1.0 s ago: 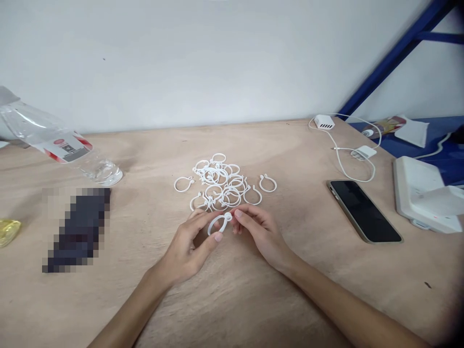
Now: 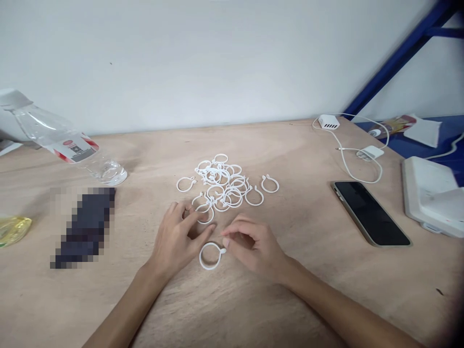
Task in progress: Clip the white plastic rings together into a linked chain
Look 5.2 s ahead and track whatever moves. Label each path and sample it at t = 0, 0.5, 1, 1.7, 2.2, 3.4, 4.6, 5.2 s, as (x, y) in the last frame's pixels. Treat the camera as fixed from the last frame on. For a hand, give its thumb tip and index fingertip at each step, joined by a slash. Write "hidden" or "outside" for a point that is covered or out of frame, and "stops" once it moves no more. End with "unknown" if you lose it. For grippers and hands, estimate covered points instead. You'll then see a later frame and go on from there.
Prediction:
white plastic ring: (204, 215) (220, 221) (222, 228) (223, 230) (213, 215) (203, 208) (213, 216) (218, 224)
white plastic ring: hidden (214, 217) (214, 218) (222, 226) (230, 244) (215, 232) (204, 248) (204, 248)
left hand: (210, 225)/(207, 218) (209, 228)/(213, 232) (210, 230)/(216, 228) (216, 233)/(217, 240) (202, 218)/(204, 222) (223, 234)/(223, 234) (201, 220)/(204, 216) (219, 235)/(222, 220)
right hand: (225, 238)/(220, 241) (234, 214)/(227, 207) (229, 218)/(223, 214) (232, 218)/(227, 208) (229, 224)/(218, 214) (236, 213)/(231, 211) (229, 224)/(222, 211) (217, 242)/(212, 245)

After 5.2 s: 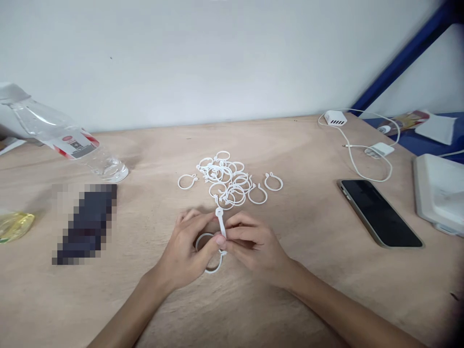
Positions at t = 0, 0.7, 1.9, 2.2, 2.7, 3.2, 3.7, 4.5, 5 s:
white plastic ring: (220, 222) (219, 228) (209, 224) (209, 224) hidden hidden hidden hidden hidden
white plastic ring: hidden hidden (218, 191) (209, 197) (209, 218) (217, 226) (213, 229) (207, 233) hidden
white plastic ring: hidden hidden hidden (231, 202) (231, 202) (231, 202) (231, 202) (231, 202) (215, 220)
left hand: (221, 234)/(224, 218) (219, 231)/(225, 236) (213, 201)/(219, 193) (207, 203)/(206, 205) (213, 222)/(210, 199) (221, 230)/(225, 227) (220, 234)/(222, 222) (215, 228)/(219, 224) (216, 224)/(217, 236)
right hand: (219, 242)/(214, 244) (237, 214)/(226, 219) (236, 224)/(226, 204) (230, 226)/(225, 201) (236, 220)/(229, 207) (233, 219)/(223, 218) (239, 214)/(229, 210) (239, 209)/(235, 200) (225, 239)/(220, 245)

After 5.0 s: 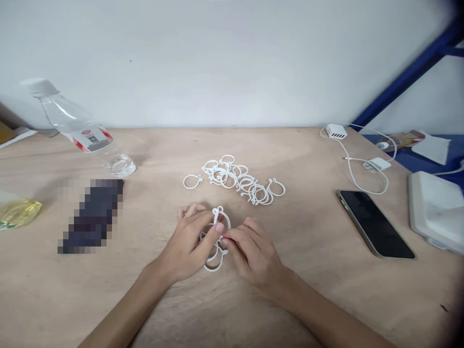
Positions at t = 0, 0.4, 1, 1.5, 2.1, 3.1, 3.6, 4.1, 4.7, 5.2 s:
white plastic ring: (221, 218) (226, 228) (230, 233) (222, 229) (220, 235) (235, 240) stops
white plastic ring: hidden hidden hidden hidden hidden (247, 209) (243, 214) (250, 218) (260, 215) (240, 243)
white plastic ring: (276, 189) (276, 189) (276, 189) (276, 189) (276, 189) (265, 195) (269, 193) stops
left hand: (221, 223)/(220, 234) (221, 217)/(219, 240) (238, 246)/(232, 224) (225, 232)/(221, 241) (225, 238)/(221, 238) (226, 237)/(229, 229) (227, 236)/(227, 233) (226, 234)/(228, 232) (232, 240)/(232, 208) (246, 267)/(244, 220)
right hand: (229, 238)/(224, 242) (242, 225)/(237, 209) (237, 213)/(235, 221) (239, 212)/(226, 223) (255, 205)/(252, 196) (270, 194)/(268, 197) (250, 207)/(246, 204) (248, 211)/(243, 207) (253, 206)/(259, 216) (225, 246)/(235, 259)

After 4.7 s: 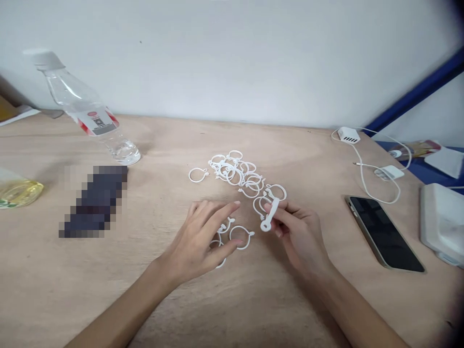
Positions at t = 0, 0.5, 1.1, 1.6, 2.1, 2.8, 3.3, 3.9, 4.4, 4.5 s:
white plastic ring: (270, 215) (249, 242) (232, 235) (229, 239) (223, 236) (214, 231) hidden hidden hidden hidden
white plastic ring: (262, 205) (262, 205) (262, 205) (262, 205) (264, 205) (244, 211) (239, 228) (231, 241) (228, 239) (227, 240)
left hand: (239, 239)/(242, 206) (254, 268)/(256, 219) (238, 246)/(240, 227) (239, 239)/(227, 250) (235, 234)/(218, 246) (222, 226)/(227, 216) (228, 230)/(230, 244) (246, 250)/(232, 243) (241, 243)/(221, 246) (242, 243)/(222, 246)
right hand: (263, 205)/(269, 216) (233, 244)/(242, 259) (242, 225)/(242, 239) (248, 220)/(242, 240) (265, 205)/(263, 214) (256, 220)/(252, 216) (245, 228)/(241, 210) (243, 231)/(241, 228) (242, 230)/(241, 244) (242, 230)/(245, 248)

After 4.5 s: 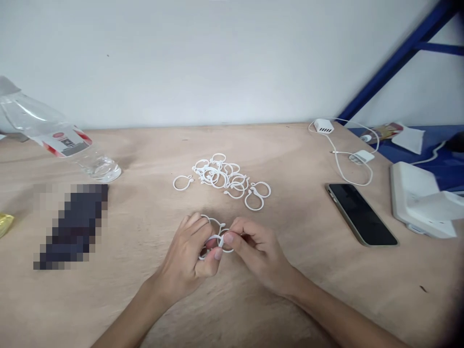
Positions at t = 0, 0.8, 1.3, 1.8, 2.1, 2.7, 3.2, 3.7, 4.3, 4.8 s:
white plastic ring: (254, 200) (222, 216) (214, 233) (216, 242) (213, 237) hidden hidden hidden hidden hidden
white plastic ring: (262, 189) (262, 189) (262, 189) (262, 189) (263, 190) (220, 226) (219, 237) (213, 245) hidden hidden
white plastic ring: (182, 183) (182, 183) (182, 183) (182, 183) (182, 183) (182, 183) (182, 183) (182, 183) (187, 195) (211, 216)
left hand: (224, 247)/(209, 252) (216, 230)/(221, 215) (220, 240)/(221, 230) (227, 252)/(220, 251) (223, 238)/(219, 233) (204, 223)/(222, 223) (219, 243)/(213, 253) (225, 250)/(213, 251) (187, 203)/(188, 200) (207, 223)/(218, 220)
right hand: (225, 233)/(231, 251) (233, 234)/(227, 238) (232, 231)/(222, 230) (224, 230)/(226, 241) (258, 196)/(259, 186) (231, 223)/(222, 229) (224, 237)/(214, 244) (225, 231)/(227, 246) (229, 233)/(217, 234) (232, 217)/(222, 224)

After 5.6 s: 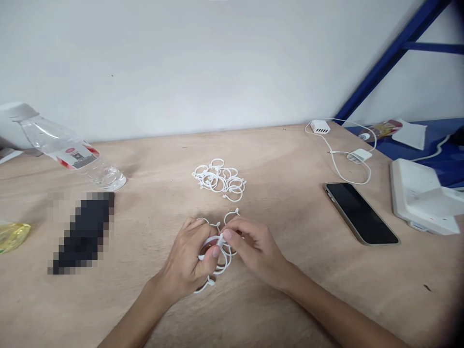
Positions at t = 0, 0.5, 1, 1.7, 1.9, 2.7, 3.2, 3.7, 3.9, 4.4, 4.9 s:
white plastic ring: (234, 193) (233, 194) (244, 195) (214, 222) (210, 225) (215, 232) (216, 237) hidden hidden hidden hidden
white plastic ring: hidden hidden (240, 193) (244, 191) (244, 191) (244, 191) (244, 191) (243, 189) (224, 203) (220, 227) (216, 230)
left hand: (220, 245)/(215, 252) (216, 237)/(218, 231) (210, 229)/(214, 206) (205, 217)/(214, 221) (201, 217)/(215, 227) (223, 238)/(227, 231) (223, 245)/(227, 237) (231, 259)/(231, 224) (219, 237)/(214, 205) (208, 228)/(210, 218) (220, 234)/(222, 241)
right hand: (224, 230)/(222, 245) (237, 209)/(231, 207) (244, 195)/(243, 199) (223, 227)/(218, 231) (221, 227)/(212, 229) (224, 229)/(225, 236) (225, 224)/(222, 233) (247, 198)/(242, 196) (233, 211)/(229, 211) (223, 229)/(211, 231) (226, 232)/(213, 221)

